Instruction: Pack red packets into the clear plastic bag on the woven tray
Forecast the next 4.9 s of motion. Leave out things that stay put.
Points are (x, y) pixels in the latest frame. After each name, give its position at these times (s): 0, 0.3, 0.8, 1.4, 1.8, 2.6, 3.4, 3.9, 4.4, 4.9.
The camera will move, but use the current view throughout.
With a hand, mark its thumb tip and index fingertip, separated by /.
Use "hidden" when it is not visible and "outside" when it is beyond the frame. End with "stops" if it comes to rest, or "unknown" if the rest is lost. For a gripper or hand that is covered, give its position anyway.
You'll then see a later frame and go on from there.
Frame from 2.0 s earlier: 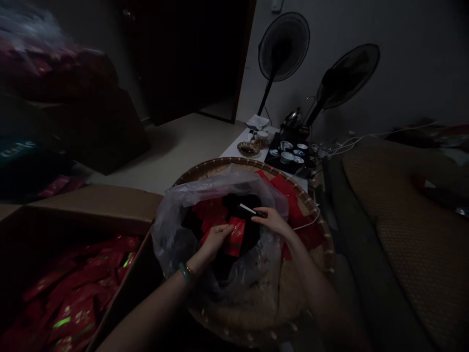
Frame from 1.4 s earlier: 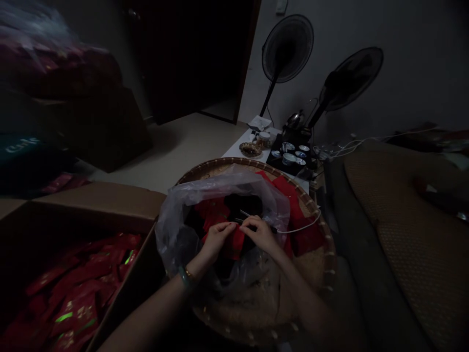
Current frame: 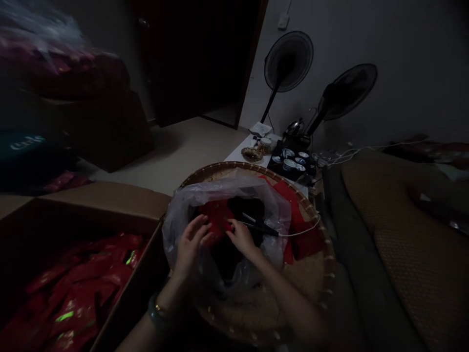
red foil packet with green stripe: (221, 226) (227, 221) (225, 231) stops
left hand: (206, 227)/(203, 216) (214, 225)/(208, 216) (216, 230)/(209, 218) (214, 232)/(211, 218) (213, 234)/(213, 219) (215, 232)/(214, 233) stops
right hand: (228, 232)/(226, 223) (238, 228)/(240, 225) (233, 236)/(235, 225) (231, 236)/(236, 226) (231, 237)/(236, 227) (239, 232)/(238, 223) stops

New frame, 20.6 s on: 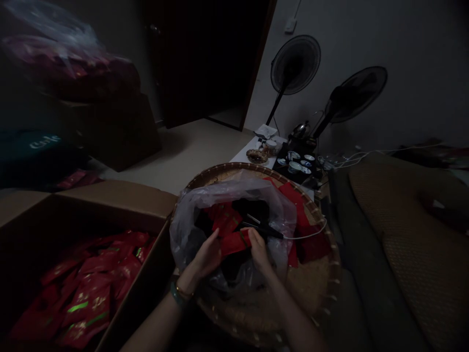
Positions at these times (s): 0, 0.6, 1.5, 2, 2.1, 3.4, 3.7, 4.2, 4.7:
red foil packet with green stripe: (234, 242) (235, 240) (231, 239) (230, 257) (232, 256) (226, 247) stops
left hand: (222, 229)/(237, 229) (221, 227)/(233, 225) (220, 232)/(220, 239) (233, 245)/(234, 246) (231, 245)/(231, 244) (222, 237)/(222, 238) (223, 242)/(223, 242) (217, 236)/(219, 238) (224, 242)/(227, 242)
right hand: (250, 230)/(242, 232) (253, 229)/(247, 226) (249, 231)/(247, 226) (236, 246)/(231, 230) (237, 244)/(231, 234) (235, 259)/(229, 237) (235, 259)/(228, 241) (240, 244)/(237, 233) (248, 235)/(244, 227)

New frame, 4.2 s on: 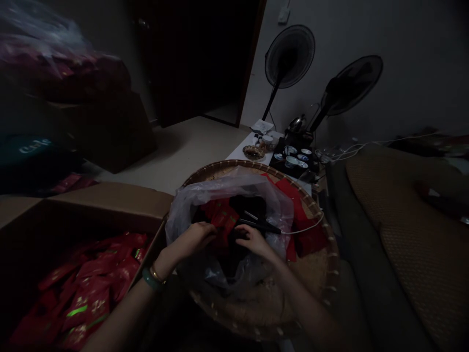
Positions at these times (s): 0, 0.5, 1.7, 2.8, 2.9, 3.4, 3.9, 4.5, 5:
red foil packet with green stripe: (222, 244) (224, 245) (224, 246) (228, 257) (228, 257) (228, 259) stops
handful of dark tea leaves: (240, 235) (240, 232) (242, 228) (236, 235) (237, 237) (235, 237) (236, 242) (238, 243) (238, 246)
left hand: (214, 235)/(216, 237) (221, 240)/(223, 240) (227, 243)/(231, 244) (231, 250)/(230, 251) stops
right hand: (237, 241)/(235, 231) (245, 232)/(241, 224) (250, 235)/(241, 221) (239, 246)/(231, 234) (239, 246)/(232, 237) (236, 244)/(230, 237) (237, 254)/(229, 239) (236, 249)/(231, 241) (230, 251)/(230, 246)

